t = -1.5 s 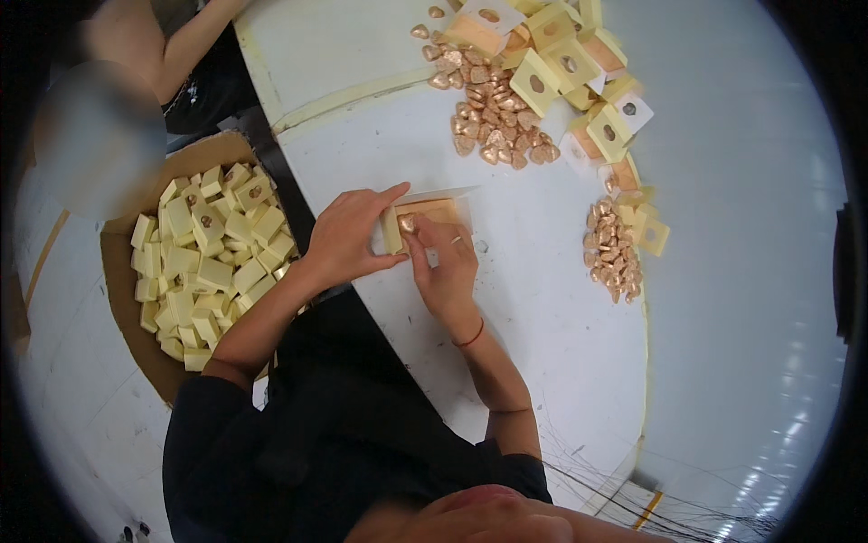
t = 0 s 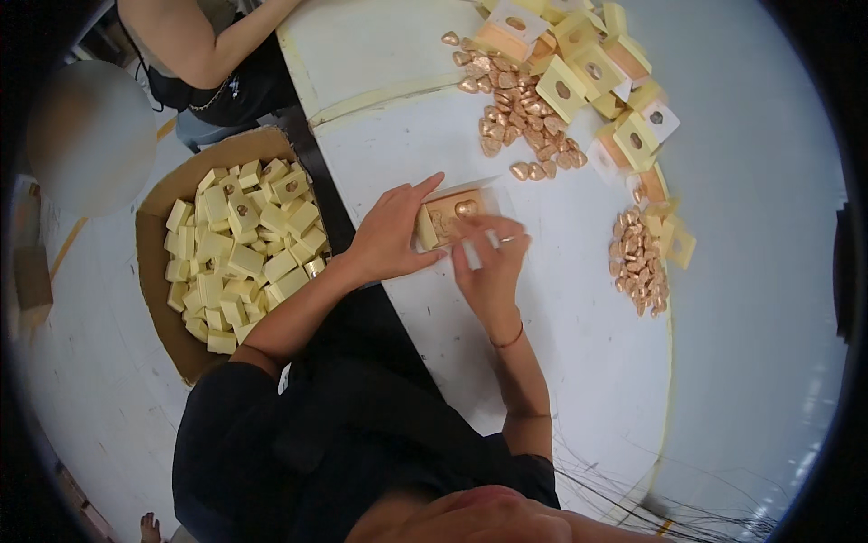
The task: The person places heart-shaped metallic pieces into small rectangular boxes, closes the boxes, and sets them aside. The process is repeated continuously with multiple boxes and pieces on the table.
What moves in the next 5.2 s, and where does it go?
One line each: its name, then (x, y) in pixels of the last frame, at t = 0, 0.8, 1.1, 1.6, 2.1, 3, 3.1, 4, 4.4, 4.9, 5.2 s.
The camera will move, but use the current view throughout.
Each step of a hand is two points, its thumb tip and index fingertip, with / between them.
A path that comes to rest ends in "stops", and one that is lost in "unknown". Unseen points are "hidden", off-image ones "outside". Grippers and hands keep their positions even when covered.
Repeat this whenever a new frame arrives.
yellow gift box with heart window: (452, 217) (452, 223) (456, 220) (457, 225) (454, 231) (457, 237) (458, 238) (451, 256) stops
rose-gold metallic heart: hidden (439, 224) (439, 220) (436, 224) (438, 234) (442, 239) (441, 238) hidden hidden (444, 248) (442, 247)
rose-gold metallic heart: (465, 208) (467, 216) (470, 217) (468, 230) (468, 234) (468, 241) (468, 241) hidden hidden (459, 255) (458, 255)
left hand: (439, 248)/(439, 173) (435, 249)/(439, 174) (435, 248)/(442, 173) (423, 245)/(436, 185) (423, 264)/(437, 204) (427, 268)/(436, 203) (425, 269)/(434, 205) (435, 239)/(457, 228) (421, 264)/(452, 253) (407, 267)/(424, 260) (404, 261)/(420, 263)
right hand: (460, 235)/(458, 213) (440, 243)/(450, 230) (447, 235)/(451, 226) (509, 237)/(523, 215) (437, 245)/(440, 219) (461, 265)/(444, 239) (481, 262)/(471, 237) (473, 281)/(469, 251) (457, 280)/(462, 254) (463, 285)/(459, 267) (464, 288)/(459, 267)

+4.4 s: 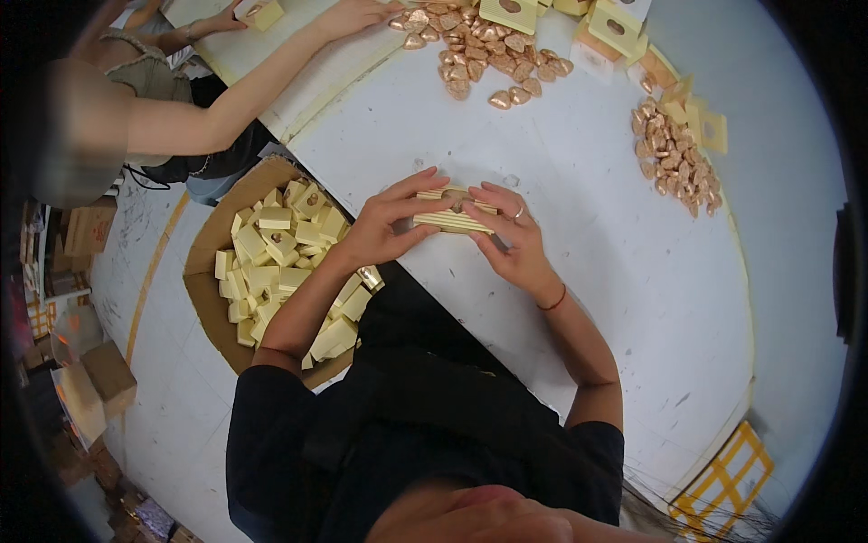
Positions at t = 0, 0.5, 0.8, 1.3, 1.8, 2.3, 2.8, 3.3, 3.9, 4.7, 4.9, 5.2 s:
yellow gift box with heart window: (595, 50) (595, 50) (595, 50) (595, 50) (597, 65) (493, 174) (487, 169) (466, 180) (459, 178) (453, 182) stops
rose-gold metallic heart: hidden hidden hidden hidden hidden hidden (535, 90) (452, 185) (445, 183) (444, 188) stops
rose-gold metallic heart: hidden hidden hidden hidden hidden hidden hidden (517, 96) (517, 96) (467, 178) stops
left hand: (431, 229)/(453, 208) (419, 237)/(431, 225) (415, 232)/(428, 229) (436, 232)/(440, 195) (318, 255)/(321, 229) (523, 389)/(569, 366) (500, 212)/(446, 135) (454, 217)/(420, 136) (440, 215)/(401, 137) (440, 221)/(408, 142) stops
right hand: (474, 234)/(465, 206) (482, 237)/(467, 219) (484, 239)/(469, 220) (500, 162)/(494, 149) (620, 69)/(619, 61) (534, 132)/(514, 139) (536, 94)/(538, 84) (460, 185)/(455, 172) (526, 123)/(528, 111) (480, 196)/(469, 173) (486, 202)/(472, 174) (479, 215)/(470, 180)

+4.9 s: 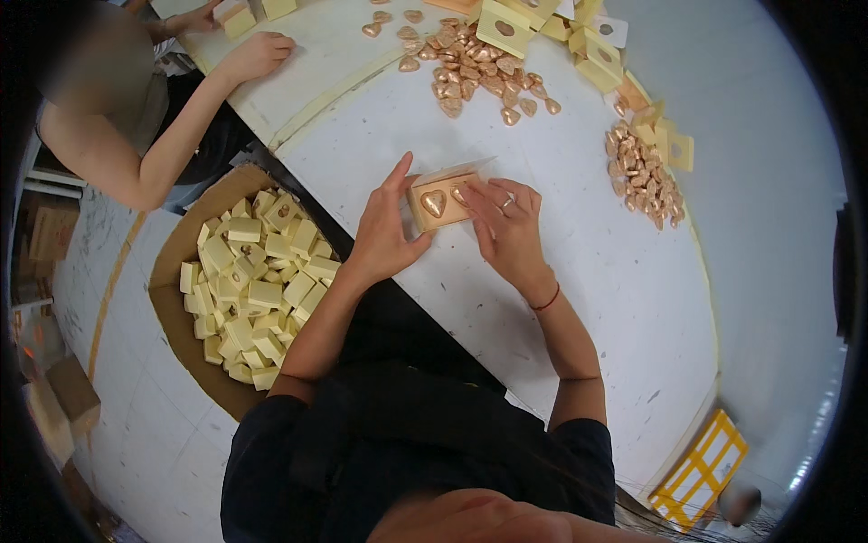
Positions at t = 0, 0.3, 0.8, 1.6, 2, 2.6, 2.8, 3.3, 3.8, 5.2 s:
yellow gift box with heart window: (446, 198) (450, 201) (462, 206) (463, 226) (471, 229) (493, 228) (489, 233) (278, 267) hidden hidden
yellow gift box with heart window: (505, 27) (505, 27) (505, 27) (505, 27) (505, 27) (505, 27) (505, 27) (503, 25) (447, 180) (452, 188)
rose-gold metallic heart: hidden hidden hidden hidden hidden hidden hidden (506, 117) (506, 117) (436, 194)
left hand: (425, 235)/(402, 157) (425, 235)/(403, 158) (429, 237)/(417, 156) (423, 202)/(441, 187) (432, 241)/(443, 214) (425, 250)/(441, 234) (422, 262)/(439, 240) (273, 300)/(259, 289) (441, 206)/(396, 130) (446, 219)/(429, 137)
right hand: (474, 219)/(464, 192) (466, 231)/(460, 198) (475, 202)/(472, 173) (466, 234)/(464, 196) (467, 234)/(464, 202) (471, 244)/(466, 209) (445, 273)/(472, 210) (507, 53)/(504, 32) (471, 142)/(466, 131) (454, 203)/(447, 185)

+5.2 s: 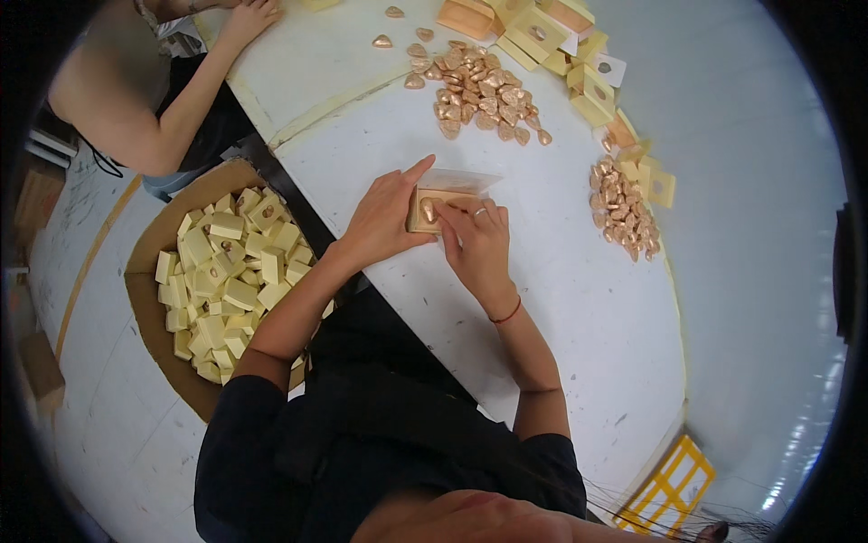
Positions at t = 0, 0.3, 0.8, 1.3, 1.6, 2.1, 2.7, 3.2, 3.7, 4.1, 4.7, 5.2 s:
yellow gift box with heart window: (446, 206) (446, 207) (449, 201) (451, 205) (447, 204) (450, 205) (452, 208) (453, 219) (458, 231) (462, 230) (461, 233) (254, 265)
rose-gold metallic heart: (544, 137) (544, 137) (545, 141) (464, 208) (461, 207) (463, 208) (460, 211) (453, 224) hidden hidden hidden hidden
left hand: (434, 236)/(428, 156) (431, 236)/(429, 159) (430, 236)/(425, 150) (432, 235)/(436, 153) (431, 232)/(435, 153) (433, 229)/(436, 153) (430, 236)/(435, 158) (427, 214)/(443, 185) (417, 245)/(439, 208) (418, 242)/(438, 226) (414, 253)/(427, 234) (256, 288)/(240, 258)
right hand: (444, 221)/(439, 204) (437, 223)/(430, 206) (536, 142)/(543, 138) (481, 226)/(459, 206) (474, 244)/(463, 220) (436, 247)/(436, 214) (486, 214)/(487, 187) (459, 232)/(462, 199) (455, 246)/(464, 211) (460, 246)/(464, 218) (466, 265)/(466, 249) (564, 154)/(569, 143)

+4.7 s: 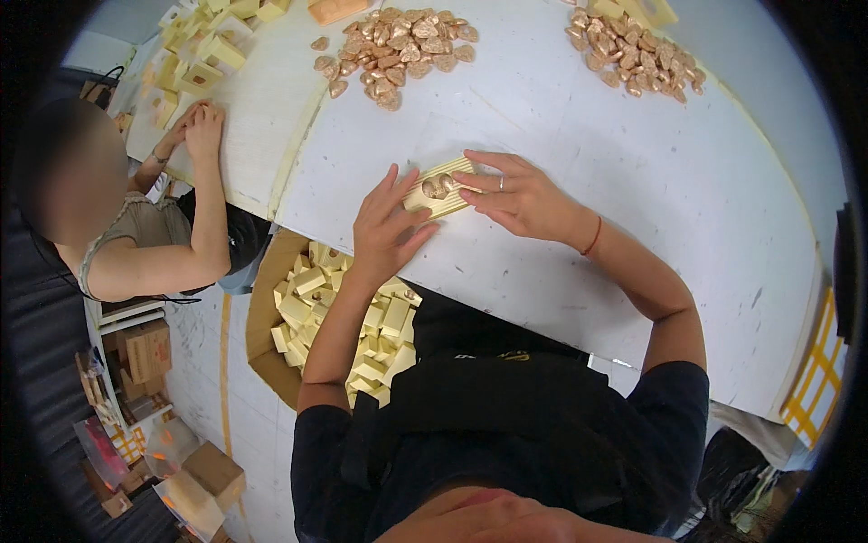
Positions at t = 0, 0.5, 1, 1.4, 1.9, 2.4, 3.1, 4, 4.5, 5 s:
yellow gift box with heart window: (442, 187) (310, 309) hidden hidden hidden hidden hidden hidden hidden hidden
yellow gift box with heart window: outside outside (450, 72) (415, 184) (429, 185) (430, 183) (434, 180) (441, 187) (433, 189) (441, 185)
rose-gold metallic heart: hidden hidden hidden (452, 60) (410, 198) (412, 194) (421, 194) stops
rose-gold metallic heart: hidden hidden hidden hidden hidden hidden (469, 57) (454, 183) (448, 185) (456, 182)
left hand: (431, 225)/(426, 204) (328, 324)/(301, 309) (405, 226)/(338, 187) (439, 213)/(374, 165) (444, 212)/(377, 160) (440, 210)/(380, 156) (443, 216)/(382, 155) (452, 223)/(393, 150) (449, 218)/(388, 152) (452, 225)/(397, 155)
right hand: (482, 209)/(470, 195) (523, 37)/(518, 23) (493, 57)/(475, 51) (476, 59)/(460, 51) (422, 185)/(405, 178) (432, 197)/(408, 190) (463, 77)/(458, 63) (467, 177)/(446, 172) (450, 220)/(432, 193) (475, 168)/(466, 134)

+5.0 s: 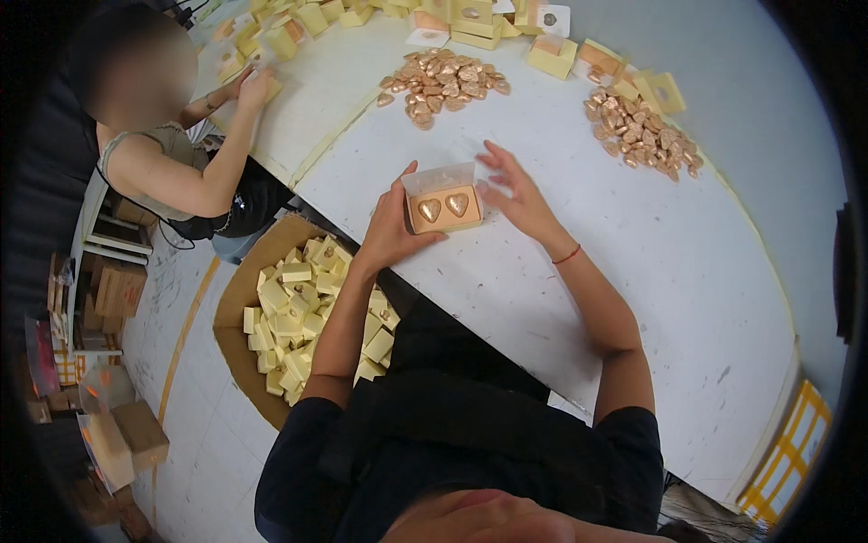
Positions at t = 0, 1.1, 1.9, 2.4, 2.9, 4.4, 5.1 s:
yellow gift box with heart window: (443, 204) (454, 223) (453, 222) (458, 220) (459, 224) (464, 223) (288, 267)
rose-gold metallic heart: (429, 209) hidden hidden hidden hidden (456, 224) hidden
rose-gold metallic heart: (457, 204) hidden hidden hidden hidden (471, 217) hidden
left hand: (443, 241)/(415, 167) (442, 243)/(449, 207) (438, 249)/(444, 234) (432, 245)/(441, 239) (435, 254)/(439, 245) (448, 262)/(441, 260) (297, 285)/(280, 262)
right hand: (475, 193)/(476, 165) (468, 238)/(451, 202) (475, 241)/(463, 218) (475, 241)/(464, 225) (482, 244)/(469, 231) (505, 235)/(492, 224) (638, 125)/(652, 108)

